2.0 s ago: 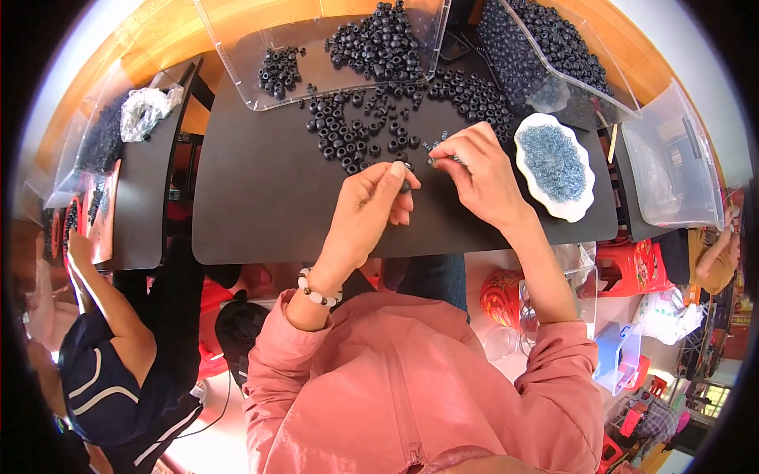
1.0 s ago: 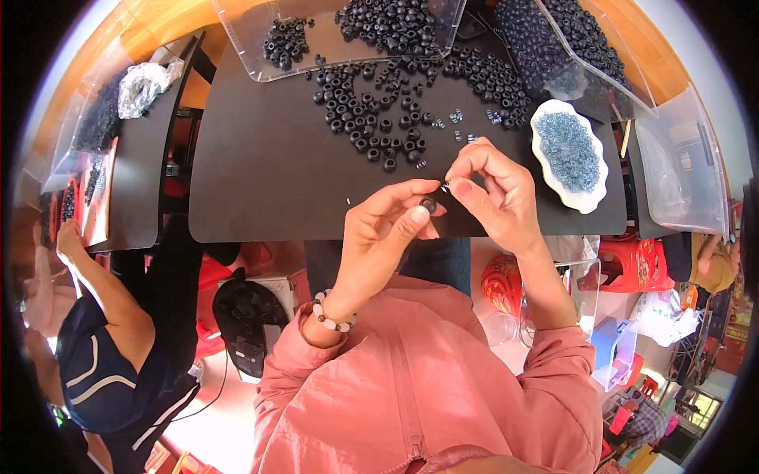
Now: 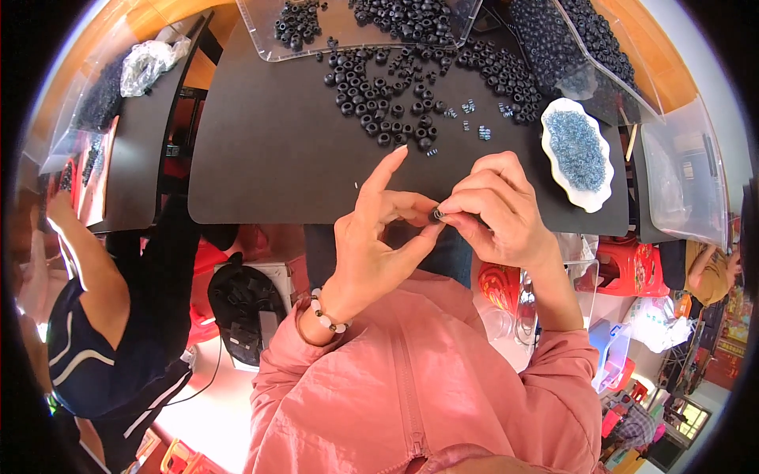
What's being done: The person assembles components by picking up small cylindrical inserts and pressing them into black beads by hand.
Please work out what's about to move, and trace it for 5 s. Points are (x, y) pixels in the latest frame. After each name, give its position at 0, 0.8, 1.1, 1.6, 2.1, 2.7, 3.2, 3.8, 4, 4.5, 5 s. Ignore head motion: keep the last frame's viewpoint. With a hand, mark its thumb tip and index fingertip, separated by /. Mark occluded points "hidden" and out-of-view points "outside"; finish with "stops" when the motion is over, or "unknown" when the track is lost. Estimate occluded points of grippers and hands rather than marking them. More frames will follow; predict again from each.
large black bead: (435, 216) (445, 250) (441, 249) (437, 219) (408, 198) (387, 182) (392, 183) (411, 192) (425, 204) (430, 212) (436, 223)
small black cylindrical insert: hidden hidden hidden hidden hidden hidden (441, 73) (450, 172) (454, 195) (455, 205) (453, 221)
left hand: (433, 226)/(402, 152) (431, 256)/(437, 154) (430, 256)/(438, 154) (428, 223)/(434, 208) (402, 204)/(410, 187) (379, 185)/(392, 175) (386, 185)/(398, 176) (406, 197)/(414, 180) (421, 210)/(425, 192) (430, 225)/(431, 200) (435, 235)/(436, 208)
right hand: (449, 213)/(454, 203) (449, 242)/(450, 234) (450, 248)/(448, 239) (437, 232)/(454, 218) (455, 138)/(459, 130) (440, 82)/(441, 72) (447, 82)/(449, 72) (463, 161)/(446, 163) (469, 183)/(456, 189) (465, 208)/(459, 199) (462, 221)/(456, 214)

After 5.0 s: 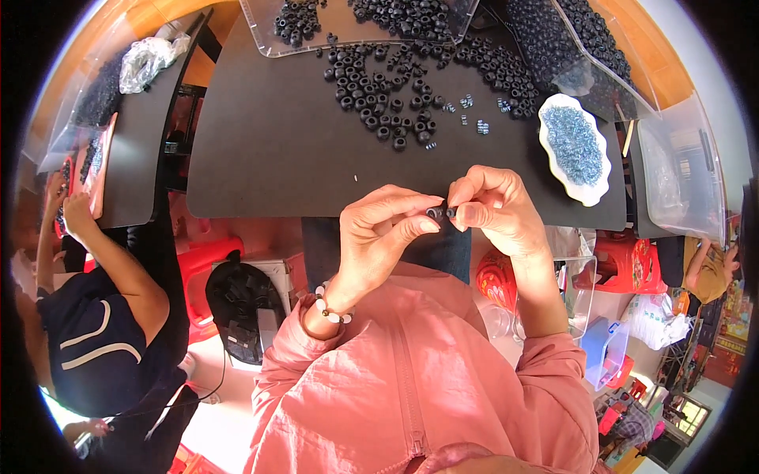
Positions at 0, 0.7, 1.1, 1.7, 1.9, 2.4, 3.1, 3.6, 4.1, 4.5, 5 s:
large black bead: (435, 214) (436, 224) (436, 228) (437, 232) (439, 236) (450, 256) (450, 247) (444, 218) hidden hidden hidden
small black cylindrical insert: (452, 212) (449, 222) (446, 224) (447, 228) (447, 232) (459, 255) hidden hidden hidden hidden hidden
left hand: (435, 227)/(436, 200) (430, 231)/(435, 212) (428, 236)/(433, 218) (430, 239)/(436, 221) (434, 245)/(438, 225) (447, 261)/(454, 242) (444, 250)/(452, 232) (440, 228)/(440, 207) (419, 197)/(421, 190) (417, 196)/(418, 195) (419, 200)/(422, 198)
right hand: (461, 212)/(455, 206) (456, 224)/(461, 217) (451, 231)/(458, 224) (449, 232)/(459, 226) (451, 233)/(451, 222) (471, 255)/(448, 251) (475, 243)/(442, 247) (455, 215)/(447, 215) (606, 40)/(608, 38) (530, 91)/(528, 86) (516, 110)/(517, 103)

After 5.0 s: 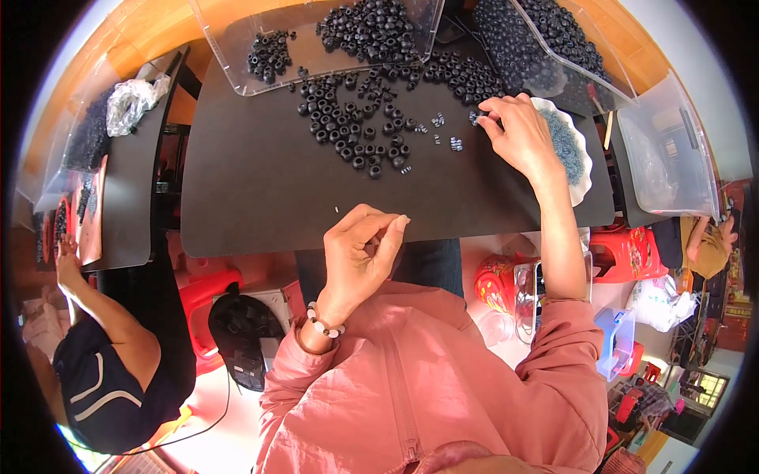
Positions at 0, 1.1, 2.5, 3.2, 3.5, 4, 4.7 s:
large black bead: (484, 114) hidden (337, 182) (342, 197) (369, 202) (362, 196) (367, 203)
left hand: (399, 223)/(402, 221) (394, 209)/(398, 193) (328, 184)/(337, 171) (347, 210)/(338, 180) (374, 217)/(358, 194) (364, 206)/(360, 186) (352, 204)/(369, 191)
right hand: (489, 121)/(490, 113) (411, 205)/(407, 197) (402, 99)/(403, 91) (411, 102)/(415, 93) (421, 131)/(420, 119) (454, 126)/(451, 116) (419, 177)/(421, 170)

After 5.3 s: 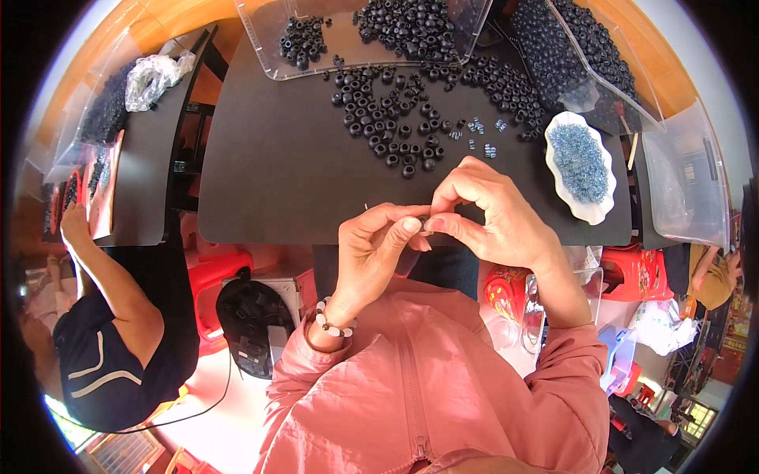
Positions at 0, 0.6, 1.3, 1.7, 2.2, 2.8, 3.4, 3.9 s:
large black bead: (423, 228) (410, 220) (387, 181) (372, 162) (376, 165) (410, 187) (422, 198) (427, 210)
small clear blue insert: (426, 224) (411, 220) (387, 181) (372, 162) (376, 165) (412, 187) (425, 198) hidden
small black cylindrical insert: hidden hidden hidden hidden hidden (442, 175) (440, 192) (438, 208)
left hand: (413, 221)/(426, 209) (398, 219)/(416, 209) (378, 187)/(391, 169) (363, 167)/(373, 150) (367, 169)/(379, 153) (408, 196)/(410, 174) (425, 211)/(420, 186) (427, 218)/(424, 197)
right hand: (433, 225)/(445, 212) (464, 169)/(466, 158) (486, 106)/(484, 100) (451, 95)/(454, 85) (456, 91)/(462, 87) (451, 169)/(443, 168) (451, 181)/(439, 191) (446, 199)/(449, 212)

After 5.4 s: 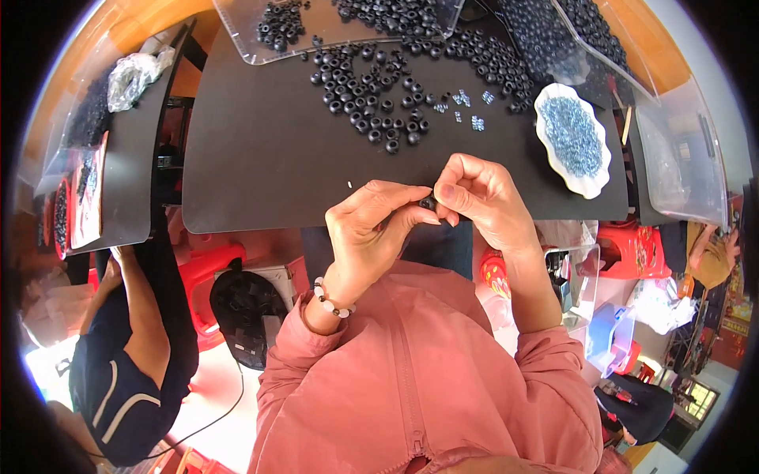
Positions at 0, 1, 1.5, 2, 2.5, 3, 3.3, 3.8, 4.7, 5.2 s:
large black bead: (427, 203) hidden hidden (407, 201) (423, 207) (434, 215) (436, 217) (462, 224) hidden hidden
small black cylindrical insert: (434, 199) hidden hidden hidden (442, 199) (443, 210) (446, 213) hidden hidden hidden
left hand: (426, 211)/(424, 193) (416, 193)/(417, 178) (412, 197)/(407, 180) (411, 207)/(404, 190) (420, 214)/(421, 194) (431, 222)/(430, 202) (432, 225)/(435, 206) (447, 221)/(465, 212) (482, 254)/(491, 236) (464, 242)/(480, 233)
right hand: (440, 189)/(444, 199) (448, 192)/(458, 189) (434, 201)/(444, 195) (440, 202)/(444, 201) (456, 195)/(448, 196) (453, 209)/(453, 212) (454, 211)/(459, 216) (476, 223)/(469, 224) (507, 254)/(484, 256) (482, 247)/(482, 253)

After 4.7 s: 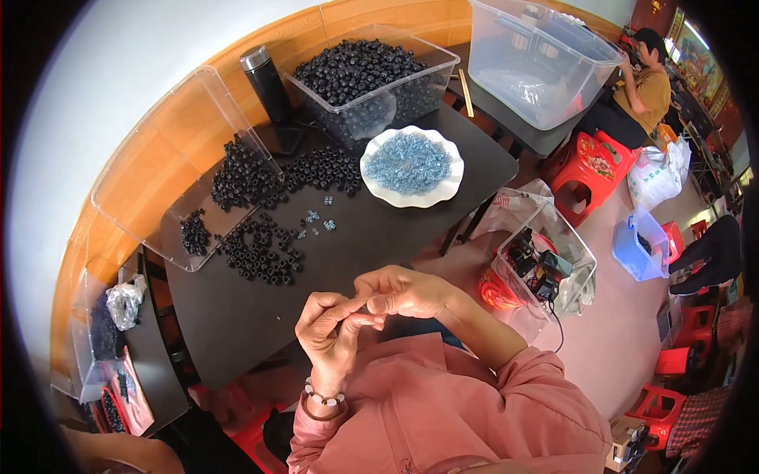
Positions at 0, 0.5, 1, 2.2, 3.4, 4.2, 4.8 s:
large black bead: hidden hidden (342, 308) (328, 323) stops
left hand: (367, 312)/(359, 297) (349, 313)/(348, 301) (343, 311)/(336, 298) (339, 328)/(317, 316) (336, 328)/(326, 317) (339, 325)/(323, 315) (333, 328)/(326, 317)
right hand: (368, 303)/(369, 312) (350, 310)/(364, 311) (346, 289)/(344, 309) (330, 322)/(336, 315) (326, 322)/(344, 314) (317, 314)/(341, 314) (333, 328)/(332, 310)

